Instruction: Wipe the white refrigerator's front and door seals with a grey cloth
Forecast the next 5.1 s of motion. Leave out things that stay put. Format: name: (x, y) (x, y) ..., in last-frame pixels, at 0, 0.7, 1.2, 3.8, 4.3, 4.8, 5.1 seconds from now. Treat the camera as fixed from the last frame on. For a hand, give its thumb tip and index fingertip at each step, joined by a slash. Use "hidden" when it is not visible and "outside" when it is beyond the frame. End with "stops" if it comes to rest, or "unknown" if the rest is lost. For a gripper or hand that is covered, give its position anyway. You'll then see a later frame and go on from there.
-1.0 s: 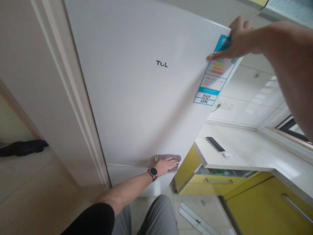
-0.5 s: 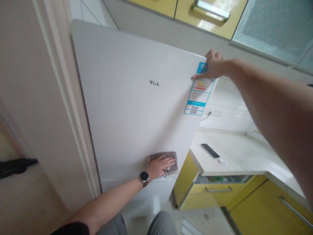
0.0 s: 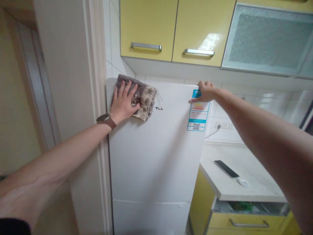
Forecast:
grey patterned cloth: (138, 97) (131, 86) (128, 83) (184, 199) (191, 190) outside outside
white upper refrigerator door: (154, 144) (154, 144) (154, 144) (287, 187) outside outside outside
left hand: (140, 105)/(136, 87) (132, 72)/(121, 80) (123, 73)/(111, 68) (184, 192)/(186, 196) (192, 208)/(191, 197) unknown

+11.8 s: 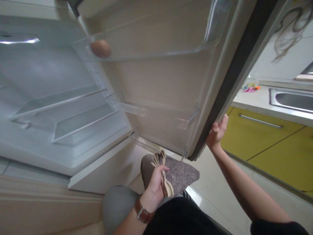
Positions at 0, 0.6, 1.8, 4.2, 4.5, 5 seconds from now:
grey patterned cloth: (175, 175) (184, 159) (170, 152) (164, 124) (181, 135) (181, 147)
white upper refrigerator door: (164, 82) (161, 81) (160, 83) (165, 80) (168, 80) (172, 80)
left hand: (169, 168)/(171, 167) (182, 170)/(192, 160) (165, 151)/(164, 151) (169, 138)/(171, 130) (185, 149)/(187, 144) (183, 155)/(183, 152)
right hand: (215, 125)/(216, 112) (216, 123)/(215, 112) (215, 126)/(215, 114) (215, 129)/(215, 124) stops

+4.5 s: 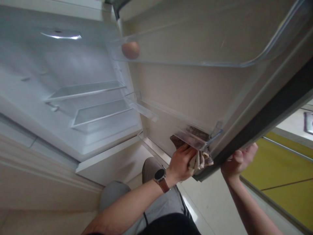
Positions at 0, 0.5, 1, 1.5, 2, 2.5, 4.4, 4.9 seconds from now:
grey patterned cloth: (195, 147) (192, 159) (189, 161) stops
left hand: (197, 164)/(200, 159) (193, 170)/(193, 166) (187, 174)/(189, 169) (185, 173)/(188, 170) stops

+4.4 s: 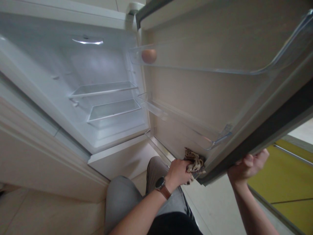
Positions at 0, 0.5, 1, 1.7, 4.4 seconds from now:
grey patterned cloth: (195, 163) (194, 162) (195, 162) (195, 162) (176, 150)
left hand: (189, 173)/(193, 170) (189, 173)/(193, 170) (190, 173)/(193, 170) (189, 172)/(193, 169) (176, 151)/(175, 152)

